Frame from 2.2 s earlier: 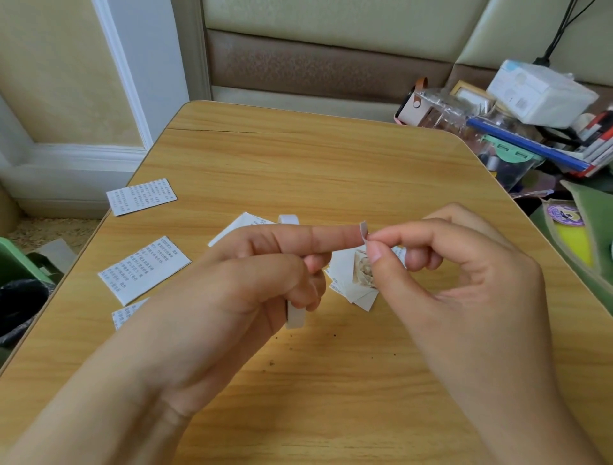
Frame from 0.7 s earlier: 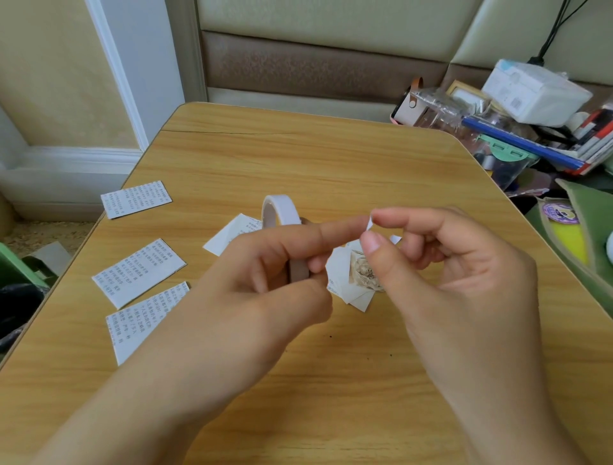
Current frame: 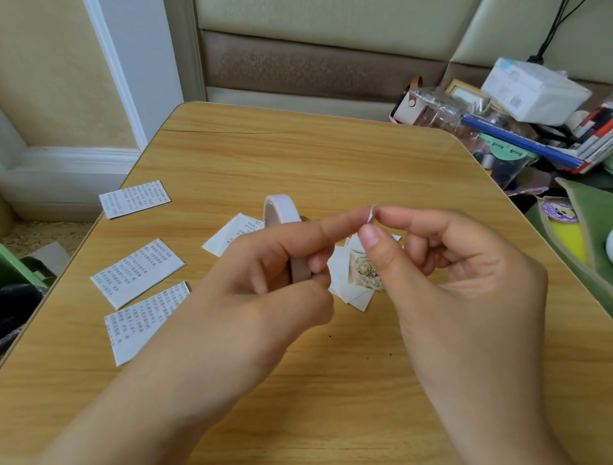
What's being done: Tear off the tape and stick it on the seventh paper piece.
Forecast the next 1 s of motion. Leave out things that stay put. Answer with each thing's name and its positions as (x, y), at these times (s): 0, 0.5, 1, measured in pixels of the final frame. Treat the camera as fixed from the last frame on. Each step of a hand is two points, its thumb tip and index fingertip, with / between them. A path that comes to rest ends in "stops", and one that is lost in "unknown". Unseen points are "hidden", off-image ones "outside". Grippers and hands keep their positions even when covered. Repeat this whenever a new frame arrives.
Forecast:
white tape roll: (286, 235) (296, 246) (299, 262)
left hand: (332, 301)/(342, 265) (342, 289)/(344, 259) (326, 291)/(350, 251)
right hand: (359, 233)/(369, 219) (360, 230)/(369, 224) (354, 247)/(357, 238)

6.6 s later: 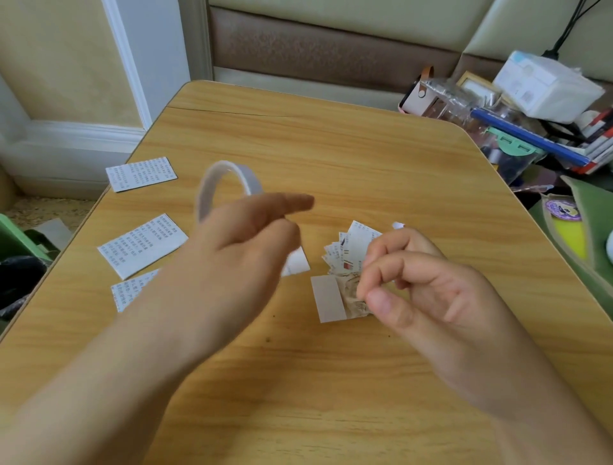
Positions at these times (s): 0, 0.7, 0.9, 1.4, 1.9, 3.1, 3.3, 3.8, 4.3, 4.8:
white tape roll: (228, 197) (265, 229) (265, 231) (265, 232) (276, 238) (274, 243) (274, 243) (264, 244) (256, 245) (275, 244)
paper piece with sepia drawing: (342, 297) (347, 299) (347, 299) (348, 298) (349, 299) (352, 298) (353, 298) (351, 298) (349, 297) (364, 308)
left hand: (315, 225)/(323, 215) (321, 281)/(353, 266) (321, 282)/(353, 270) (322, 282)/(354, 273) (310, 308)/(342, 304) (324, 285)/(364, 270) (336, 293)/(362, 276) (326, 291)/(359, 279) (313, 292)/(345, 276) (341, 296)/(336, 300)
right hand: (364, 292)/(350, 301) (395, 303)/(340, 297) (385, 306)/(338, 295) (375, 302)/(343, 294) (377, 305)/(341, 291) (400, 301)/(353, 289) (393, 306)/(344, 290) (385, 309)/(336, 295) (387, 309)/(342, 303) (401, 285)/(384, 273)

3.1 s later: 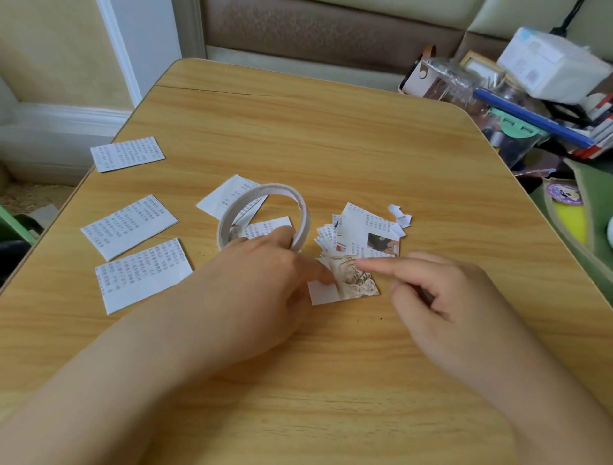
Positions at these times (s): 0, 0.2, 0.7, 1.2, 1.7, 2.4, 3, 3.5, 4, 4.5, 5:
white tape roll: (263, 223) (263, 224) (252, 223) (244, 225) (264, 224) (269, 221) (257, 234) (251, 235) (244, 237) (237, 240) (233, 242)
paper piece with sepia drawing: (343, 279) (344, 279) (341, 279) (340, 279) (355, 289) (348, 292) (344, 296) (343, 295) hidden hidden hidden
paper piece with text and dark photo: (370, 233) (370, 233) (370, 233) (370, 233) (370, 233) (378, 228) (383, 208) (382, 255) (345, 294) stops
left hand: (314, 266)/(356, 251) (327, 274)/(354, 258) (317, 272)/(351, 260) (304, 274)/(337, 258) (331, 277)/(328, 282) (336, 293)/(328, 264) (340, 291)/(331, 258) (318, 275)/(332, 257) (303, 313)/(315, 311) (308, 309)/(291, 312) (312, 316)/(287, 309)
right hand: (392, 282)/(344, 270) (385, 287)/(335, 271) (377, 290)/(327, 276) (379, 291)/(332, 284) (394, 266)/(376, 253) (371, 241)/(379, 211) (395, 194)/(391, 190) (378, 239)/(381, 237) (337, 270)/(346, 282) (333, 267)/(341, 282) (339, 272)/(343, 275)

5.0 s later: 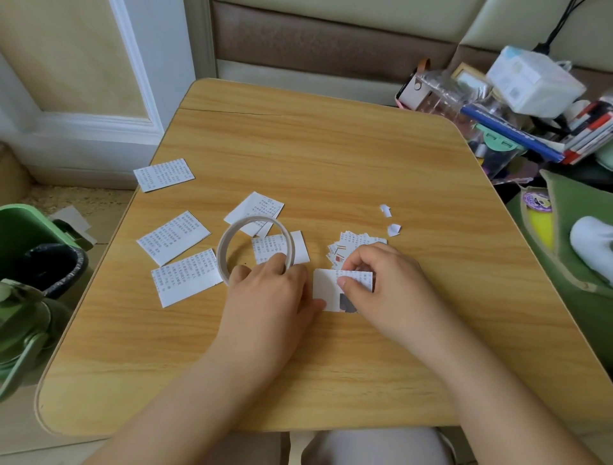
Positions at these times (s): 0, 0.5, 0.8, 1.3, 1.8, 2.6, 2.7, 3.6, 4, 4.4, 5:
white tape roll: (256, 251) (254, 253) (254, 255) (254, 255) (251, 259) (240, 238) (244, 234) (276, 285) (273, 288) (267, 290) (287, 289)
paper piece with text and dark photo: (342, 290) (341, 292) (344, 293) (342, 295) (340, 297) (362, 278) (368, 274) (408, 313) (412, 317) (408, 319) (431, 322)
left hand: (318, 309)/(300, 303) (323, 300)/(301, 297) (327, 284)/(308, 279) (327, 286)/(306, 281) (325, 290)/(304, 285) (324, 260)/(318, 260) (333, 245)/(330, 257) (366, 280)/(375, 334) (373, 281)/(381, 324) (364, 277)/(381, 333) (423, 308)/(378, 334)
right hand: (339, 275)/(343, 277) (332, 280)/(334, 275) (341, 290)/(335, 271) (337, 296)/(337, 273) (333, 299)/(342, 261) (370, 269)/(366, 271) (375, 262)/(370, 265) (413, 301)/(391, 285) (418, 306)/(395, 289) (413, 301)/(392, 289) (424, 299)/(414, 301)

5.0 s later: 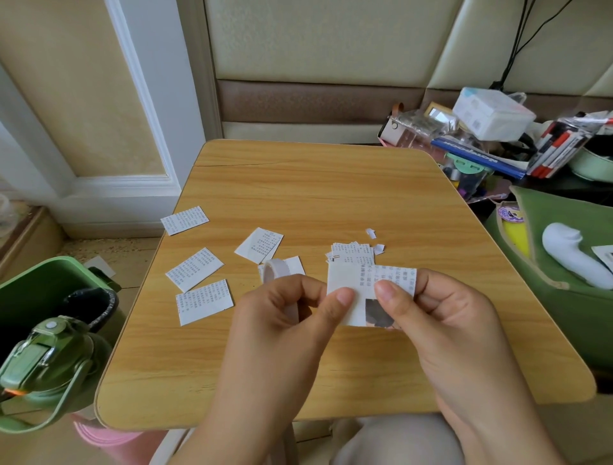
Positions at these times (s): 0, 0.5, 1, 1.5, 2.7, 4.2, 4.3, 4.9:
paper piece with text and dark photo: (369, 295) (364, 295) (362, 296) (363, 296) (370, 294) (364, 300) (363, 297) (356, 273)
left hand: (363, 287)/(343, 313) (344, 279)/(332, 328) (344, 285)/(336, 332) (343, 280)/(335, 336) (355, 282)/(345, 304) (340, 274)/(332, 318) (335, 270)/(339, 308) (352, 274)/(326, 318)
right hand: (369, 284)/(368, 290) (373, 287)/(363, 291) (378, 283)/(382, 304) (380, 288)/(380, 297) (396, 283)/(385, 301) (387, 279)/(382, 305) (383, 277)/(383, 308) (407, 260)/(365, 260)

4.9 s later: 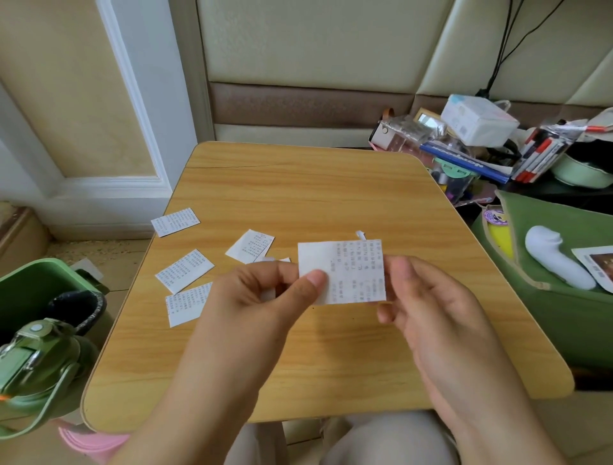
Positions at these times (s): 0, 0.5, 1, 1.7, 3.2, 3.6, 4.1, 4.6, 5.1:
white tape roll: (268, 283) (268, 285) (258, 281) (233, 308) (237, 300) stops
paper piece with text and dark photo: (342, 272) (345, 279) (335, 278) (316, 326) stops
left hand: (338, 274)/(313, 317) (330, 275)/(324, 313) (316, 272)/(316, 299) (302, 347)/(298, 331) (303, 347)/(296, 339) (306, 346)/(299, 338) (309, 328)/(305, 307) (308, 321)/(304, 296) (307, 319)/(303, 294)
right hand: (390, 260)/(352, 261) (379, 268)/(368, 287) (352, 270)/(349, 289) (326, 315)/(333, 302) (309, 316)/(305, 322) (304, 320)/(301, 327) (323, 318)/(321, 326) (327, 314)/(327, 321) (324, 310)/(323, 319)

